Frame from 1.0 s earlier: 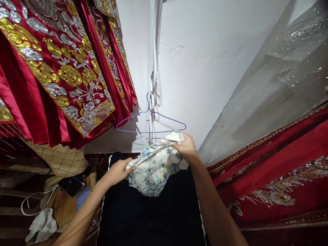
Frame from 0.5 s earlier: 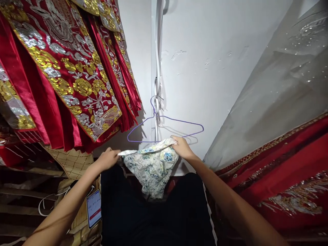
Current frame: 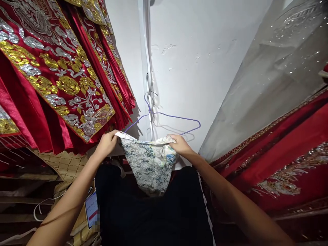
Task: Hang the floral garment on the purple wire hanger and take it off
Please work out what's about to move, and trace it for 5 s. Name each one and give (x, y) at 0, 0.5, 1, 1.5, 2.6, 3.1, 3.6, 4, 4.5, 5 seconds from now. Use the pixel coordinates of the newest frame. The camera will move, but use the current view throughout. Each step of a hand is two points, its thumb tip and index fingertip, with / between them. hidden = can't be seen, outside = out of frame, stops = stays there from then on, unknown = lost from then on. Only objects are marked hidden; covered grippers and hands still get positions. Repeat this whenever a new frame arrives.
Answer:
white and blue floral garment: (150, 163) (152, 159) (161, 148) (156, 151) (140, 159) (153, 155) (147, 152) (149, 152) (151, 149) (150, 150)
purple wire hanger: (156, 124) (155, 119) (152, 116) (152, 119) (152, 131) (154, 123) stops
left hand: (119, 135)/(123, 136) (127, 127)/(132, 123) (127, 127)/(128, 127) (123, 133)/(124, 134) unknown
right hand: (169, 144)/(168, 144) (186, 136)/(192, 118) unknown

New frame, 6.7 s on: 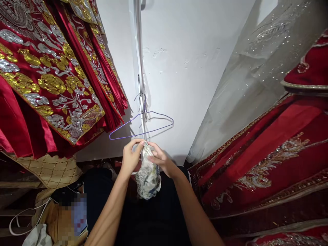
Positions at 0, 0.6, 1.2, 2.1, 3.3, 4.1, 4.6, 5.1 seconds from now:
white and blue floral garment: (148, 172) (139, 170) (140, 165) (143, 162) (145, 151) (148, 148) (144, 188) (131, 169)
purple wire hanger: (143, 122) (143, 122) (143, 122) (153, 123) (146, 123) (150, 118) (132, 160) (114, 148)
left hand: (145, 143)/(146, 141) (124, 166)/(118, 171) (112, 135)/(115, 134) (132, 126)/(134, 126) (114, 131)/(113, 130) (121, 137)/(119, 132) (138, 153)/(137, 152) (103, 140)/(108, 138)
right hand: (149, 154)/(144, 143) (152, 138)/(149, 135) (157, 148)/(155, 143) (169, 147)/(158, 135) (183, 132)/(170, 133) (189, 127)/(182, 128) (158, 224)/(142, 181) (162, 143)/(158, 142)

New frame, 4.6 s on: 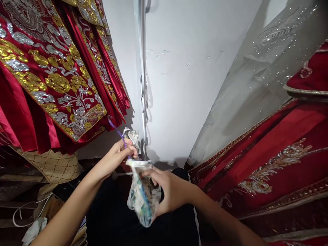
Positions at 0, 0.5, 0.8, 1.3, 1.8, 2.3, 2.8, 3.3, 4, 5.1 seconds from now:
white and blue floral garment: (141, 186) (130, 167) (138, 153) (149, 152) (149, 151) (146, 149) (150, 147) (145, 152) (143, 147) (134, 176)
purple wire hanger: (130, 157) (113, 145) (130, 120) (138, 125) stops
left hand: (138, 152)/(137, 151) (104, 138)/(109, 136) (122, 142)/(122, 137) (145, 151)/(145, 152) (148, 150)/(147, 152) (153, 164)/(150, 170) (144, 137)/(144, 139) (150, 134)/(147, 137) (148, 152)/(144, 154) (116, 157)/(121, 158)
right hand: (154, 221)/(140, 179) (162, 143)/(158, 142) (172, 118)/(170, 119) (182, 135)/(178, 135) (184, 133)/(178, 133) (152, 168)/(152, 167) (146, 167)/(149, 170) (156, 144)/(155, 134) (168, 117)/(166, 117) (158, 154)/(156, 149)

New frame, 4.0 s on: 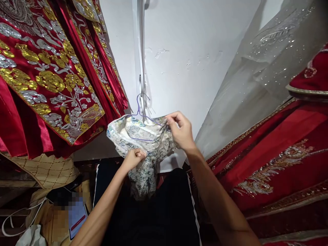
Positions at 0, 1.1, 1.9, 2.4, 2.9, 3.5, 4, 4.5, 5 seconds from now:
white and blue floral garment: (142, 149) (133, 179) (141, 175) (146, 172) (139, 164) (142, 166) (138, 165) (150, 155) (147, 155)
purple wire hanger: (140, 126) (140, 126) (140, 126) (140, 126) (140, 126) (140, 126) (153, 127) (146, 124) (143, 121)
left hand: (147, 153)/(143, 156) (115, 159)/(120, 161) (149, 158)/(157, 162) (130, 179)/(119, 182) (110, 147)/(114, 144) (106, 155)/(111, 151) (115, 130)/(120, 126) (112, 126)/(114, 125) (115, 126)/(116, 131)
right hand: (169, 118)/(167, 118) (158, 155)/(156, 151) unknown

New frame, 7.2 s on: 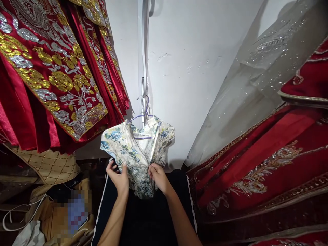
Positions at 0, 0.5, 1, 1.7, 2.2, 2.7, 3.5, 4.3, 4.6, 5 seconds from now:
white and blue floral garment: (139, 154) (146, 150) (144, 152) (142, 153) (160, 160) (155, 169) (152, 169) (141, 162) (143, 164) (141, 165)
purple wire hanger: (143, 126) (143, 126) (143, 126) (143, 126) (143, 126) (143, 126) (143, 126) (143, 126) (143, 126) (150, 125)
left hand: (126, 164)/(114, 160) (148, 173)/(148, 176) (141, 144)/(139, 136) (110, 150)/(110, 155) (152, 157)/(154, 159) (157, 153)/(159, 155) (146, 168)/(142, 175) (112, 147)/(112, 151) (116, 144)/(112, 149) (123, 129)/(129, 125)
right hand: (149, 166)/(150, 174) (150, 157)/(148, 162) (148, 134)/(146, 140) (142, 164)/(142, 172) (157, 147)/(155, 151) (162, 148)/(151, 154) (165, 148)/(169, 148) (160, 142)/(163, 145) (159, 144)/(163, 147) (161, 146)/(160, 138)

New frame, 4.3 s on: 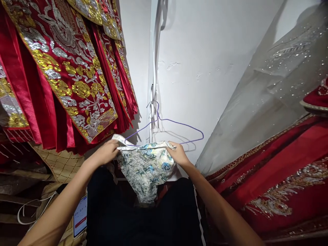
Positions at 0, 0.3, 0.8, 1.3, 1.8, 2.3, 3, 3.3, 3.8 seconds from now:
white and blue floral garment: (147, 167) (149, 170) (147, 171) (167, 158) (158, 158) (155, 164) (141, 169) (155, 158) (156, 158)
purple wire hanger: (160, 131) (160, 131) (159, 132) (158, 127) (156, 130) (153, 141) (136, 142) (153, 128) (153, 129)
left hand: (120, 151)/(119, 154) (124, 148)/(120, 153) (132, 133)/(137, 129) (126, 130)/(125, 131) (130, 131)/(131, 133) (150, 142)/(155, 139) (114, 141)/(117, 135) (133, 157)/(139, 147) (154, 171)/(154, 177)
right hand: (167, 148)/(170, 152) (166, 150)/(170, 154) (168, 152)/(167, 144) (195, 139)/(191, 137) unknown

